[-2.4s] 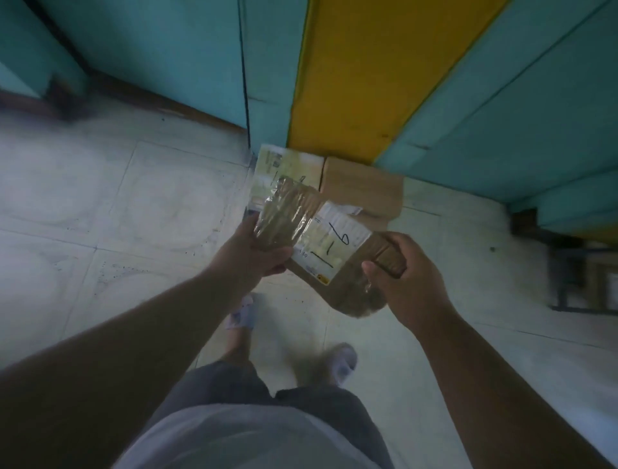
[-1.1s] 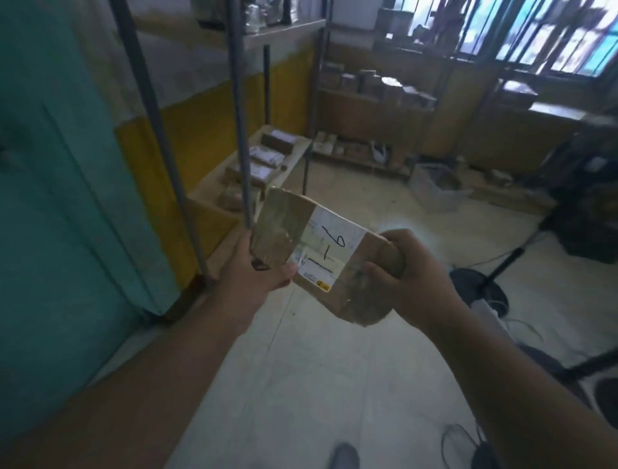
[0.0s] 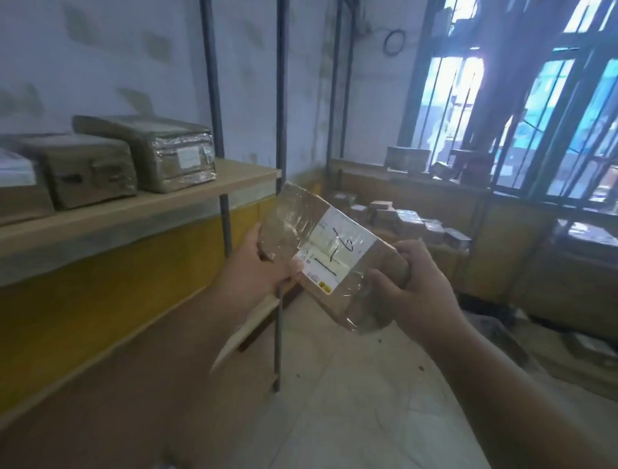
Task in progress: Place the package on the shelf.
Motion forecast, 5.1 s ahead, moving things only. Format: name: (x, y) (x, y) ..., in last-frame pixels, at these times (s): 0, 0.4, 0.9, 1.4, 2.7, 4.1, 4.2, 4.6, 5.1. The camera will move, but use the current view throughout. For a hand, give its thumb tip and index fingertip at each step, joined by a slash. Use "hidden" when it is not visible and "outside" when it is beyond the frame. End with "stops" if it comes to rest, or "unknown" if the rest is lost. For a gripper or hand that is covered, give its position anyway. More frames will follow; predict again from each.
small tape-wrapped parcel marked 1-6: (330, 256) (298, 152) (252, 116) (219, 140) (241, 132) hidden hidden hidden hidden
left hand: (306, 264)/(285, 223) (276, 155)/(265, 115) (232, 108)/(223, 83) (199, 131)/(182, 116) (220, 108)/(211, 93) unknown
right hand: (366, 270)/(383, 254) (323, 165)/(336, 158) (263, 134)/(275, 129) (233, 142)/(242, 137) (231, 104)/(229, 89) unknown

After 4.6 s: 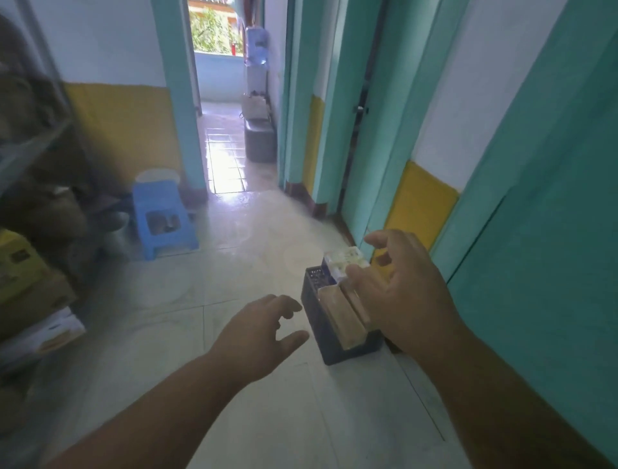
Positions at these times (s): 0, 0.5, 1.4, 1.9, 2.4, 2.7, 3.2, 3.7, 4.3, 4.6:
long cardboard box with black writing: (341, 315) (341, 315) (341, 315) (340, 312) (338, 315) (337, 316) (343, 273) (346, 222) (351, 197) (346, 192)
left hand: (307, 333)/(302, 307) (342, 253)/(340, 244) (325, 284)/(323, 281) (325, 298)/(324, 292) (324, 300)/(321, 290) (323, 298)/(321, 291) (323, 254)/(320, 248) (319, 206)/(315, 207) (318, 184)/(315, 191) (313, 181)/(311, 186)
right hand: (348, 265)/(360, 236) (374, 206)/(383, 197) (342, 279)/(350, 281) (345, 319)/(356, 320) (347, 325)/(363, 326) (347, 323)/(364, 325) (358, 274)/(380, 272) (352, 207)/(374, 204) (364, 168)/(380, 163) (354, 164)/(377, 156)

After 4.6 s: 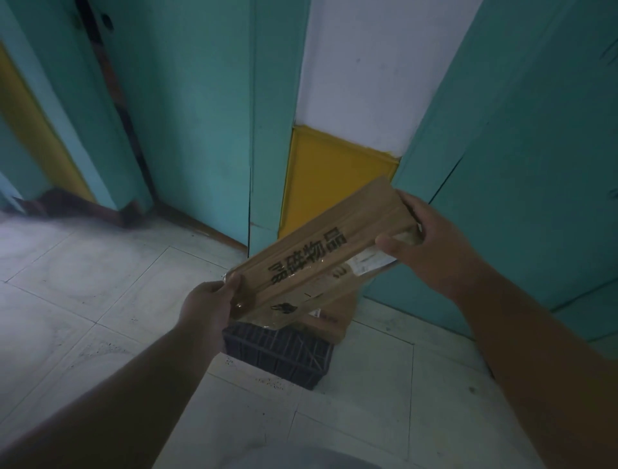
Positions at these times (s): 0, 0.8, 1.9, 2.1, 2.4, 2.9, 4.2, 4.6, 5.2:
long cardboard box with black writing: (319, 259) (348, 273) outside outside outside hidden hidden hidden hidden
left hand: (236, 274)/(239, 286) (277, 292)/(276, 291) outside outside outside unknown
right hand: (373, 239)/(388, 193) (416, 227)/(437, 190) outside outside outside unknown

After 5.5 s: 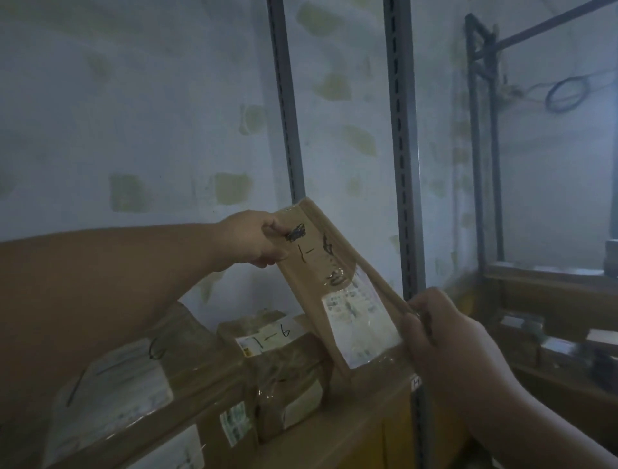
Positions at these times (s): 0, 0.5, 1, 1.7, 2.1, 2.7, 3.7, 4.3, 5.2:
long cardboard box with black writing: (338, 290) (337, 306) (343, 312) (351, 345) (351, 345) (378, 358) hidden hidden hidden
left hand: (287, 257)/(289, 233) (291, 288)/(291, 250) (297, 292)/(298, 279) (293, 314)/(296, 308) (290, 318)/(294, 308) (305, 321)/(301, 305) unknown
right hand: (407, 310)/(405, 316) (391, 373)/(380, 329) (385, 363)/(382, 332) (379, 358)/(376, 332) (377, 351)/(369, 329) (359, 313)/(350, 289) unknown

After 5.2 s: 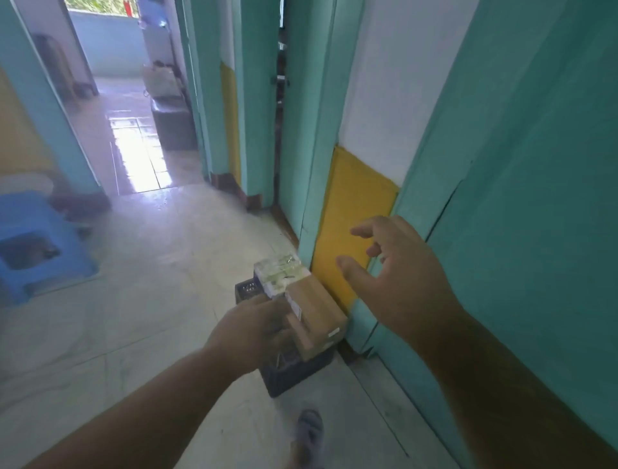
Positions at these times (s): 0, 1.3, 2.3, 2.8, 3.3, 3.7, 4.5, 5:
cardboard box with blue characters and shipping label: (316, 309) (304, 304) (288, 221) (308, 211) (304, 203) (296, 191) (298, 184) (301, 185)
left hand: (294, 329)/(293, 316) (296, 309)/(293, 315) (282, 222)/(287, 218) (298, 214)/(296, 198) (286, 197)/(287, 186) (264, 177)/(283, 163) (280, 206)/(284, 157) (281, 167)/(295, 162)
right hand: (339, 255)/(347, 230) (320, 293)/(319, 292) (308, 213)/(304, 208) (315, 210)/(323, 198) (316, 200)/(314, 183) (296, 194)/(341, 152) (297, 169)/(348, 146) (303, 182)/(340, 148)

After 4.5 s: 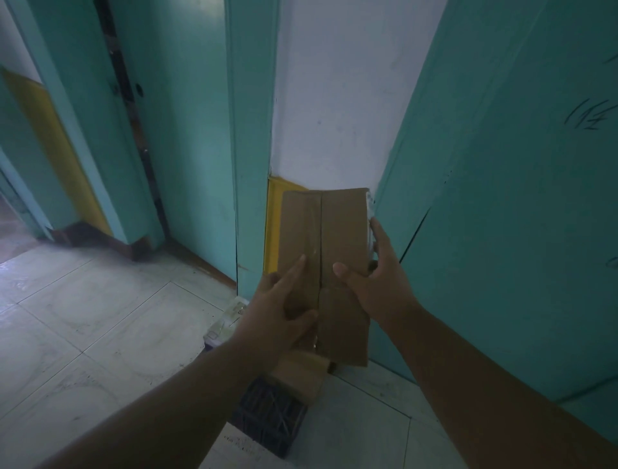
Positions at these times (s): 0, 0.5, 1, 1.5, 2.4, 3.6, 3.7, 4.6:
cardboard box with blue characters and shipping label: (324, 276) (328, 276) (335, 284) (443, 342) hidden hidden hidden outside
left hand: (316, 312)/(304, 254) (315, 272)/(317, 253) (314, 298)/(330, 269) (418, 371)/(424, 301) unknown
right hand: (333, 266)/(370, 216) (333, 272)/(359, 218) (350, 274)/(359, 228) (452, 342)/(517, 277) unknown

